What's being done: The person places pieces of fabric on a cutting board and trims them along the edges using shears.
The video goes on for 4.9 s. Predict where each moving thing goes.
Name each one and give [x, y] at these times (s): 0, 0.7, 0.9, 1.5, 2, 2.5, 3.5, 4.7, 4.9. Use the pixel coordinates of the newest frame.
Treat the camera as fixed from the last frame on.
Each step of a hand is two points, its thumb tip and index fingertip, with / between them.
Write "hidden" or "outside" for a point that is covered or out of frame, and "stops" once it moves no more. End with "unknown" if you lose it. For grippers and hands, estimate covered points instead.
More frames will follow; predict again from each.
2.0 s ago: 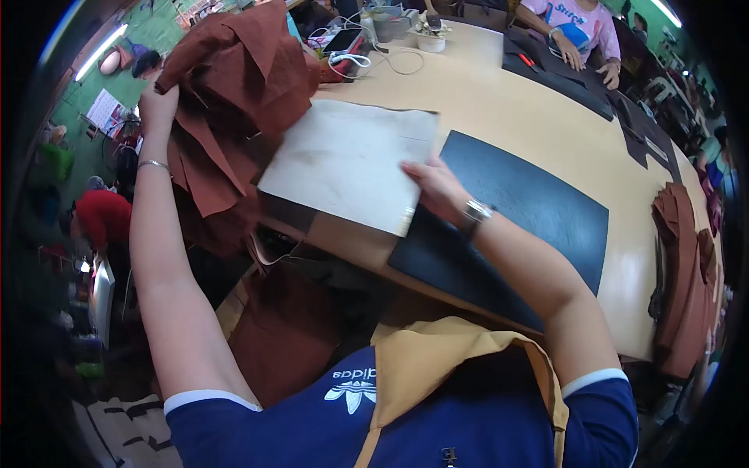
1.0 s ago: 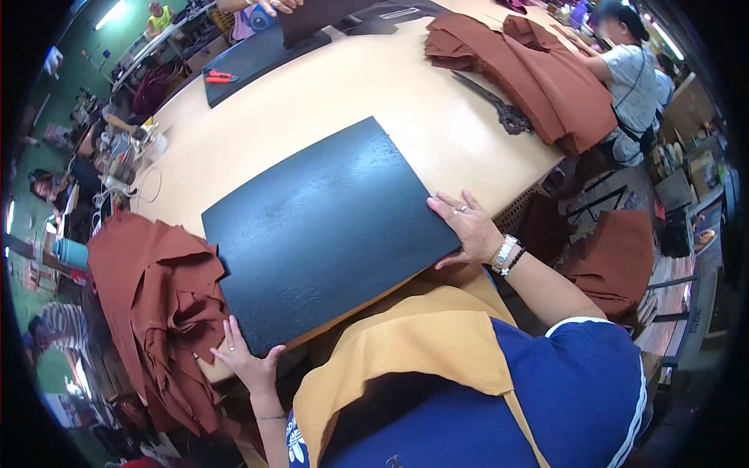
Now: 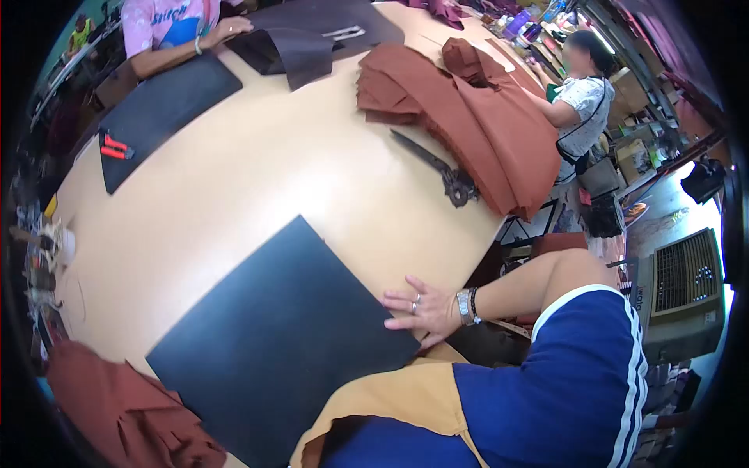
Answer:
brown fabric piece: [559, 242] [559, 242] [559, 242] [559, 242] [559, 242] [546, 275] [378, 293] [234, 331] [205, 352]
left hand: [299, 401]/[256, 388] [320, 450]/[285, 432] outside [446, 280]/[395, 234] [530, 465]/[502, 459] [359, 381]/[343, 361] outside [246, 350]/[191, 332] [251, 361]/[195, 359]
right hand: [421, 351]/[384, 326] [416, 359]/[404, 315] [417, 354]/[410, 316] [419, 356]/[412, 318] [468, 321]/[467, 297] [541, 300]/[540, 298] [351, 433]/[334, 414] [405, 319]/[406, 311] [446, 194]/[451, 174]

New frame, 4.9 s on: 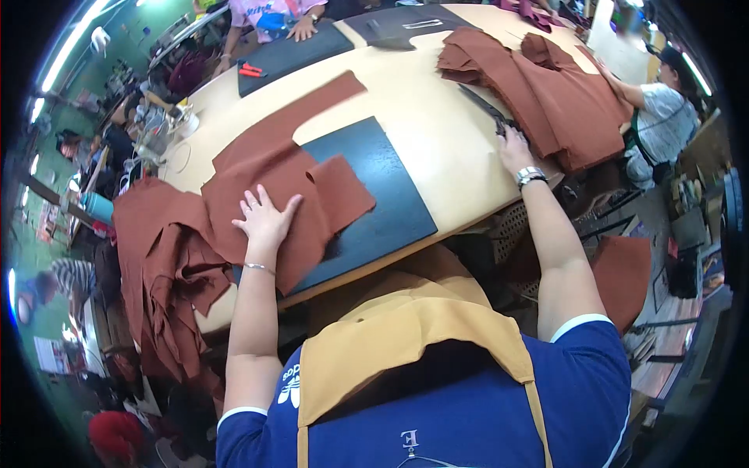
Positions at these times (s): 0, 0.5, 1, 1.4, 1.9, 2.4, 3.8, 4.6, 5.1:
brown fabric piece: [269, 193] [269, 185] [276, 213] [270, 199] [249, 206] [246, 213] hidden hidden hidden
large shears: [494, 115] [494, 120] [495, 173] [465, 217] [444, 238] [434, 235] [434, 236] [428, 225] [427, 223]
left hand: [299, 197]/[259, 190] [296, 189]/[259, 173] [278, 240]/[266, 198] [323, 224]/[302, 185] [372, 201]/[367, 171] [374, 229]/[363, 192] unknown
right hand: [498, 136]/[506, 123] [495, 144]/[508, 141] [507, 186]/[496, 189] [496, 230]/[480, 248] [473, 246]/[461, 271] [456, 238]/[447, 259] [445, 254]/[444, 262] [434, 241]/[432, 248] [433, 240]/[430, 246]

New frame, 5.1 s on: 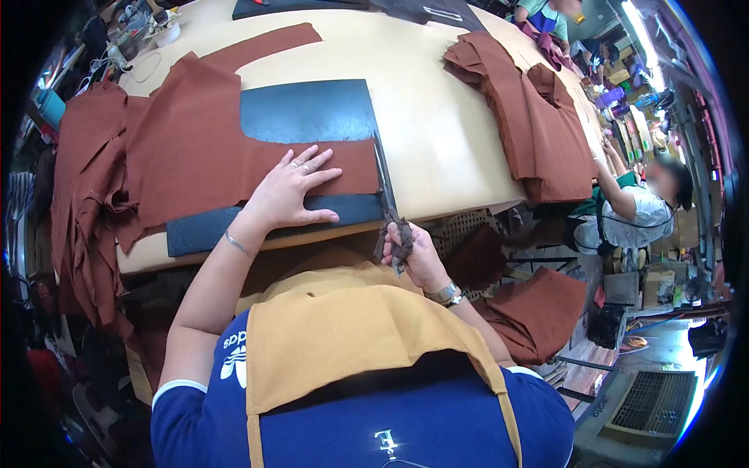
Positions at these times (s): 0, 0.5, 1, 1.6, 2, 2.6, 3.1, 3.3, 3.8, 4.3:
brown fabric piece: hidden [198, 143] [300, 98] [248, 100] [256, 102] stops
large shears: [391, 208] [428, 208] [449, 201] [416, 241] [404, 248] [384, 240] [382, 239] [376, 232] stops
right hand: [391, 228]/[386, 233] [437, 223]/[423, 235] [454, 221]/[444, 231] [444, 268]/[435, 273] [444, 269]/[430, 279] [408, 270]/[410, 270] [405, 271]/[413, 274] [398, 265]/[406, 268] [391, 261]/[397, 264] [392, 263]/[398, 267]

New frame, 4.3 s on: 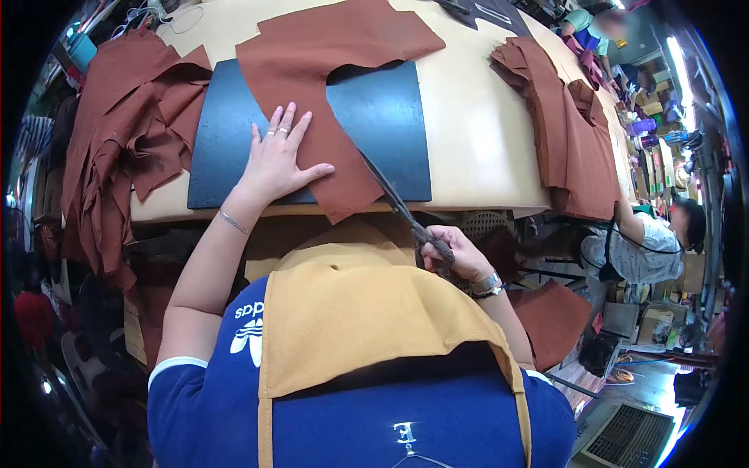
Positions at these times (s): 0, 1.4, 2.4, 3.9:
brown fabric piece: [307, 68] [322, 89] [319, 94] hidden
large shears: [407, 215] [398, 209] [392, 203] [388, 202]
left hand: [327, 169]/[309, 113] [341, 199]/[320, 135] [332, 191]/[312, 131] unknown
right hand: [421, 246]/[425, 252] [413, 240]/[418, 247] [403, 230]/[407, 236] [397, 223]/[400, 231]

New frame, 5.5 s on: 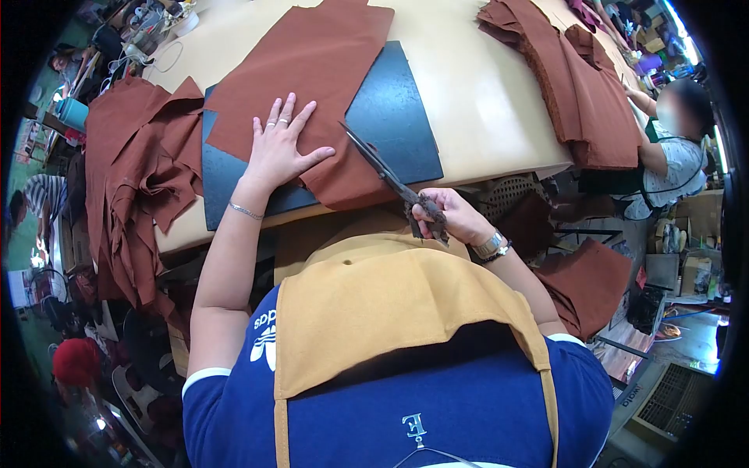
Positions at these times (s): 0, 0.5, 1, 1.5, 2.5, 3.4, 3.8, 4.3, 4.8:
brown fabric piece: [300, 99] [295, 103] [293, 107] [289, 108] hidden [286, 125] [287, 127] stops
left hand: [329, 153]/[311, 103] [337, 156]/[311, 108] [346, 161]/[312, 116] [332, 151]/[318, 101] unknown
right hand: [411, 209]/[416, 217] [411, 208]/[416, 216] [412, 209]/[416, 216] [410, 202]/[413, 211] [411, 202]/[415, 213] [407, 197]/[409, 208] stops

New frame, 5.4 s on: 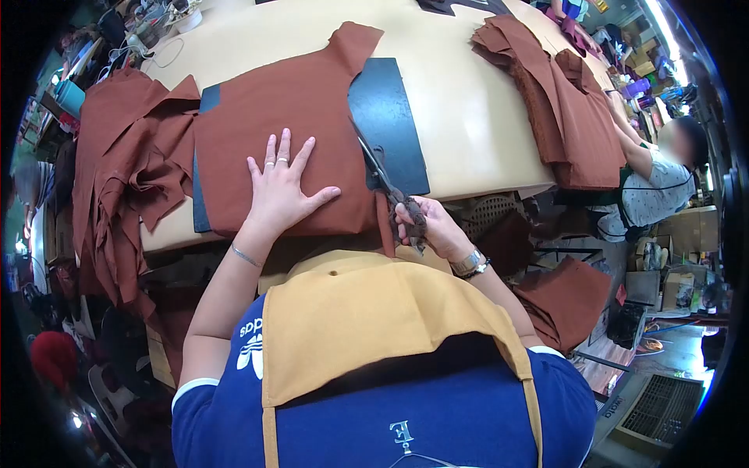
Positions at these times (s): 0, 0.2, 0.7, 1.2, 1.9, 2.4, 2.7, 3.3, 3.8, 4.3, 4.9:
brown fabric piece: [284, 140] [285, 141] [287, 143] [288, 144] [287, 154] [292, 155] [294, 157] [298, 161] [302, 164] [307, 167] [313, 170]

